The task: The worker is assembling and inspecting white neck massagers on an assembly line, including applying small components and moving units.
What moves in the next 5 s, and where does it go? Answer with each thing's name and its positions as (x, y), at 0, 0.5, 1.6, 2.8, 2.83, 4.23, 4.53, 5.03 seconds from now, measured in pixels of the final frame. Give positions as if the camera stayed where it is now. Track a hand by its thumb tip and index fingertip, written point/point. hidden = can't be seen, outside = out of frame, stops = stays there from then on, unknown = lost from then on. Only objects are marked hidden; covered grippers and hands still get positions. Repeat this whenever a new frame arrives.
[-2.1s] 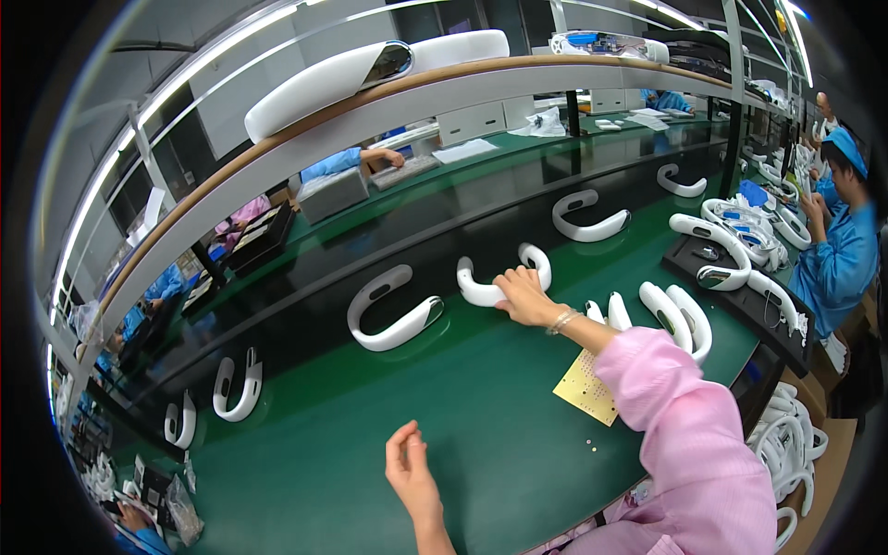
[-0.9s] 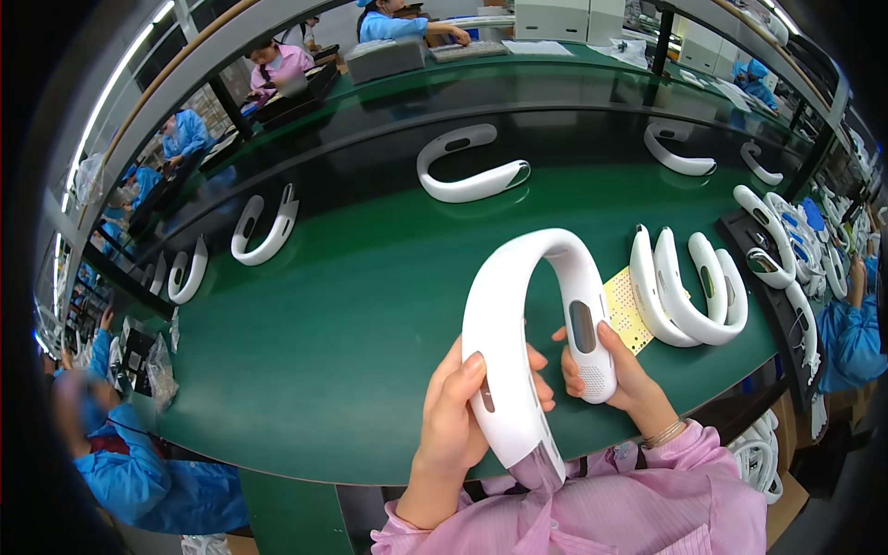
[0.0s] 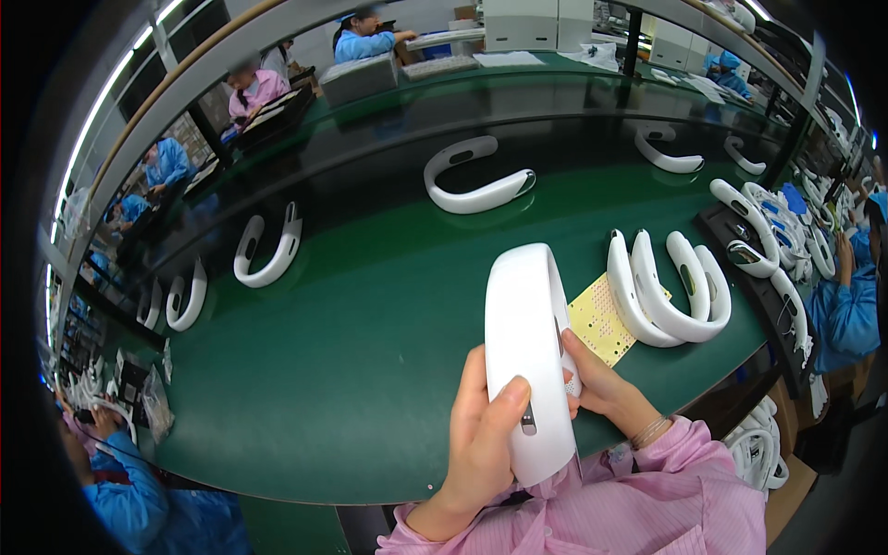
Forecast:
white U-shaped neck massager: (523, 280) (466, 313) (548, 332) (551, 139) stops
white U-shaped neck massager: (261, 277) (261, 277) (261, 277) (261, 277) (261, 277) (425, 295) (442, 274) (471, 289)
left hand: (514, 377)/(522, 345) (409, 369)/(394, 349) (465, 443)/(402, 372) (397, 337)/(413, 325) (399, 339)/(414, 327) (361, 411)/(417, 365) (395, 377)/(449, 341) (452, 386)/(481, 356)
right hand: (568, 327)/(527, 348) (579, 373)/(557, 328) (574, 348)/(581, 286) (476, 211)/(470, 224) (463, 218)/(460, 223) (549, 335)/(513, 336) (536, 324)/(503, 341) (528, 329)/(501, 358)

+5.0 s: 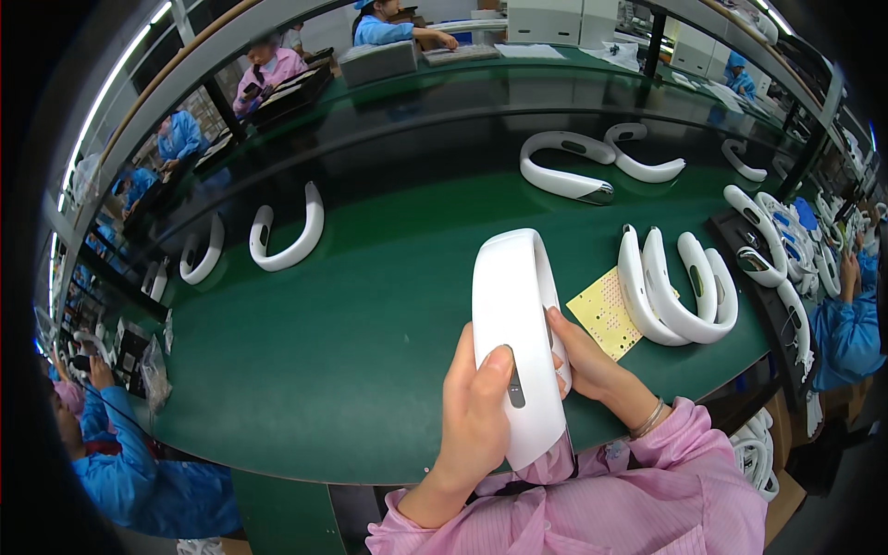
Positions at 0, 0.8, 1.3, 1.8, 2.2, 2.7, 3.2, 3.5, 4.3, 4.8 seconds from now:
white U-shaped neck massager: (508, 264) (486, 255) (442, 300) (504, 316) (483, 439) (455, 418) (400, 171) stops
white U-shaped neck massager: (282, 261) (282, 261) (282, 261) (282, 261) (282, 261) (282, 261) (282, 261) (302, 239) hidden (281, 327)
left hand: (498, 348)/(520, 324) (412, 361)/(394, 325) (433, 347)/(446, 332) (453, 429)/(408, 347) (357, 358)/(393, 330) (342, 318)/(396, 314) (418, 337)/(429, 323) (400, 343)/(406, 330) (348, 373)/(284, 313) (325, 389)/(387, 364)
right hand: (552, 309)/(524, 336) (580, 347)/(564, 309) (544, 427)/(514, 346) (577, 334)/(587, 285) (566, 276)/(541, 288) (523, 287)/(523, 282) (498, 182)/(487, 191) (409, 223)/(402, 205) (433, 264)/(418, 255) (553, 355)/(504, 341)

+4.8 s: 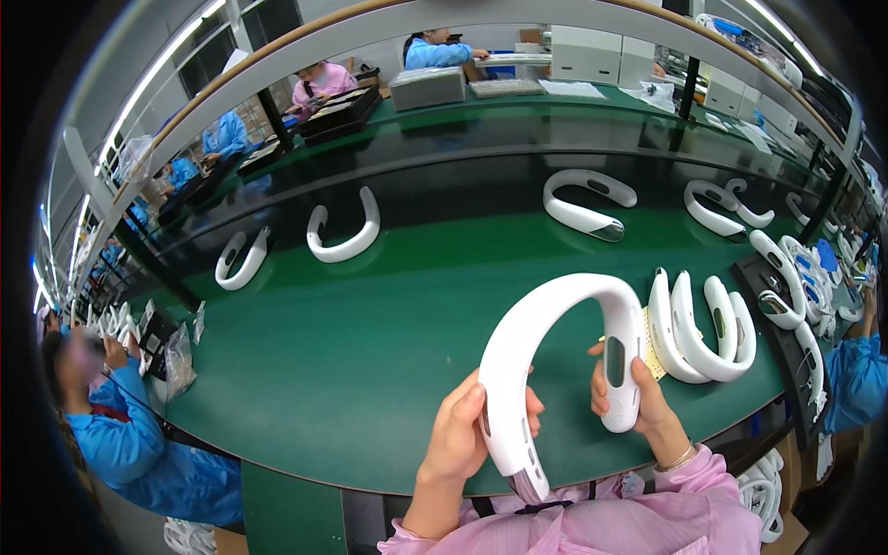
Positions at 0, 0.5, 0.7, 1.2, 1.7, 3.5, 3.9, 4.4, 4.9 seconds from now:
white U-shaped neck massager: (551, 296) (492, 310) (485, 312) (480, 312) (482, 314) (533, 374) (510, 425) (434, 344) (418, 321)
left hand: (474, 377)/(517, 362) (466, 401)/(504, 373) (470, 396)/(506, 369) (479, 395)/(510, 371) (480, 400)/(507, 375) (452, 411)/(435, 358) (402, 340)/(447, 358) (465, 356)/(460, 346) (445, 355)/(443, 342)
right hand: (642, 358)/(594, 353) (607, 357)/(563, 375) (604, 357)/(560, 375) (594, 357)/(549, 376) (591, 358)/(546, 377) (595, 344)/(593, 311) (585, 302)/(564, 320) (569, 340)/(536, 338) (538, 443)/(515, 406)

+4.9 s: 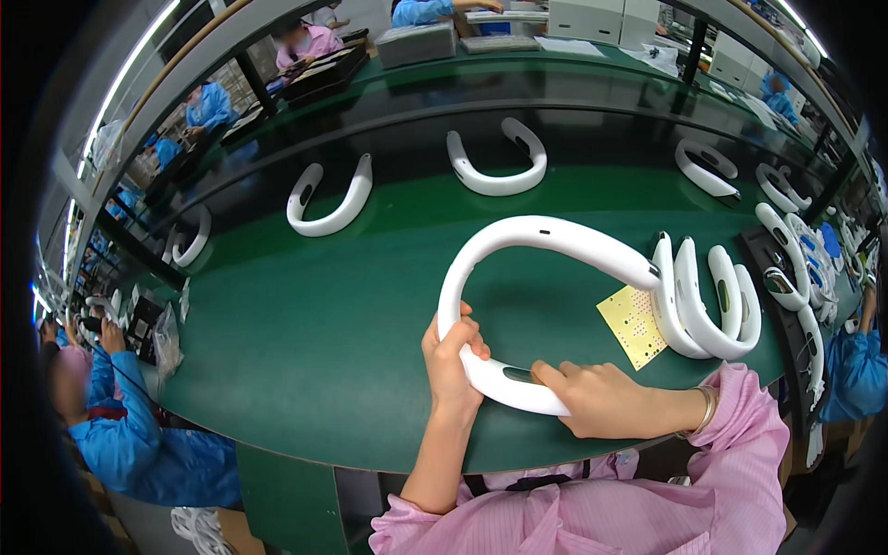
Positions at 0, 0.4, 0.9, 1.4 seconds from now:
white U-shaped neck massager: (452, 284) (478, 216) (597, 147) (597, 147)
white U-shaped neck massager: (497, 186) (497, 186) (523, 180) (589, 368)
left hand: (471, 321)/(467, 307) (468, 288)/(470, 266) (478, 302)/(504, 299) (512, 372)/(495, 305)
right hand: (569, 413)/(545, 374) (583, 310)/(559, 277) (547, 197)/(545, 169) (600, 365)/(564, 312)

